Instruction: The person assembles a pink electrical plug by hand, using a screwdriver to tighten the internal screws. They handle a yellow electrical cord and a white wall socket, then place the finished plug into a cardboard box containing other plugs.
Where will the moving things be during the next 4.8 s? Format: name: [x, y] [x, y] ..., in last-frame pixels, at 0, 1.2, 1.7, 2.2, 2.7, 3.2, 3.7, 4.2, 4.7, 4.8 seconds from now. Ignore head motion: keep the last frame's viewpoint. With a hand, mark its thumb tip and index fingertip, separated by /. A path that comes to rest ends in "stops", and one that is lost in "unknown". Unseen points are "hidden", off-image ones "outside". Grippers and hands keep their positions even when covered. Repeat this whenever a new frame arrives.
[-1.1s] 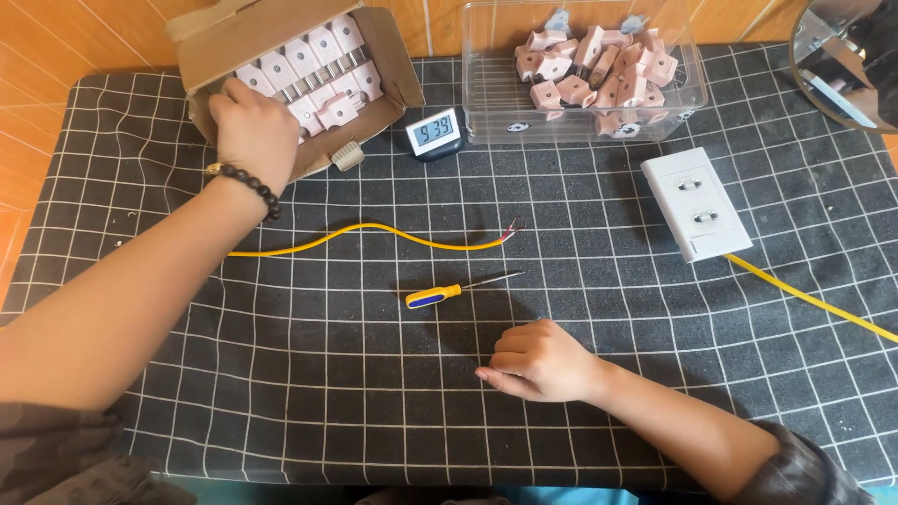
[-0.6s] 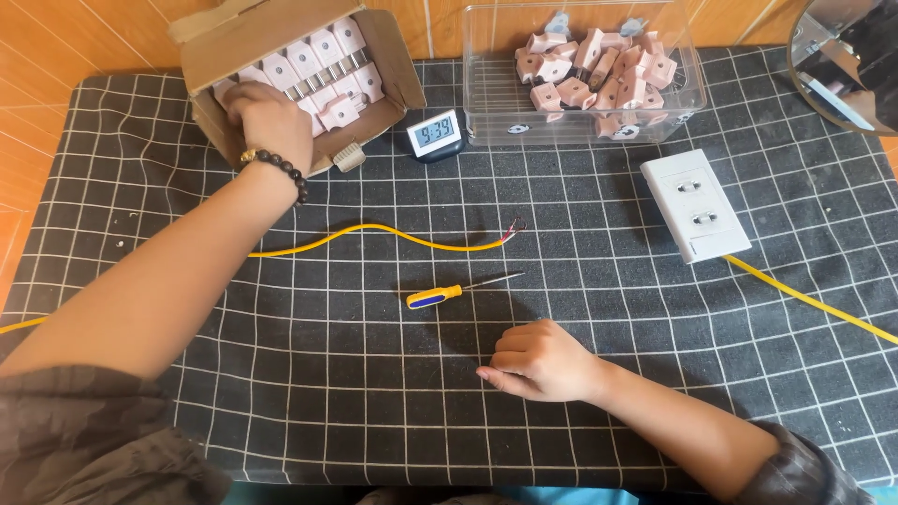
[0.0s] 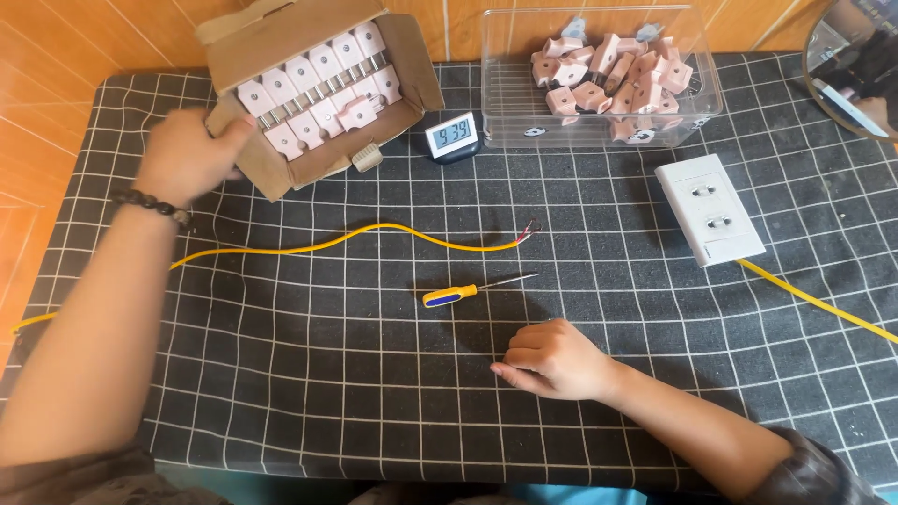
blue cardboard box of pink plugs: [320, 98] [577, 239] [580, 227] [580, 224] [599, 236] [589, 364] [561, 308] stops
left hand: [252, 120]/[247, 145] [474, 226]/[443, 268] [479, 191]/[457, 233] [505, 207]/[484, 162] [476, 209]/[506, 149] [500, 332]/[507, 277] [471, 327]/[468, 257] [467, 372]/[468, 358] [564, 400]/[521, 394] [563, 394]/[524, 395]
right hand: [495, 370]/[525, 374] [674, 271]/[649, 258] [644, 273]/[653, 219] [646, 268]/[652, 245] [653, 259]/[642, 244] [682, 413]/[681, 376] [685, 304]/[644, 296] [661, 364]/[675, 359] [583, 394]/[591, 377] [583, 399]/[589, 376]

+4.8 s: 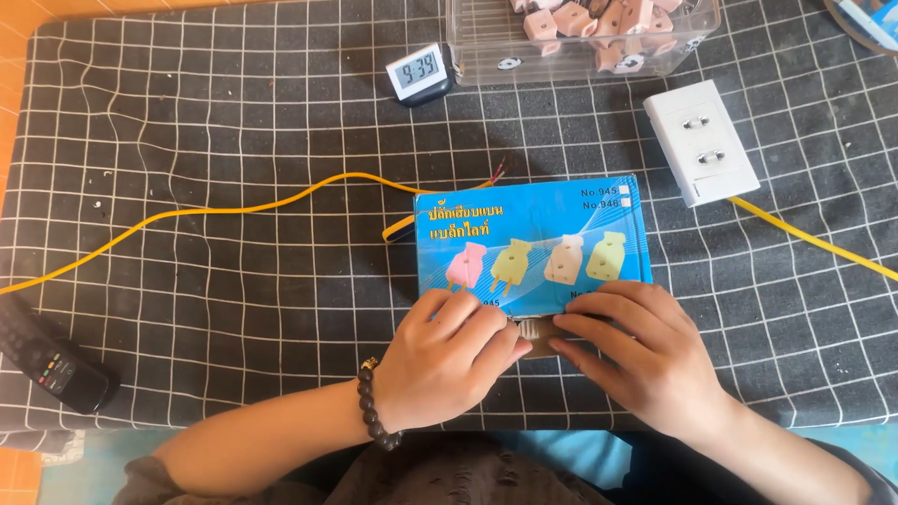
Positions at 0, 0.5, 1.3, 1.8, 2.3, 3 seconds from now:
left hand: [533, 341]/[494, 343] [516, 319]/[522, 326] [549, 349]/[559, 352] [533, 322]/[536, 328] [536, 319]/[536, 327] [525, 302]/[527, 313]
right hand: [558, 345]/[564, 322] [560, 341]/[566, 327] [590, 350]/[598, 341] [567, 341]/[564, 323] [553, 335]/[563, 323] [542, 311]/[578, 322]

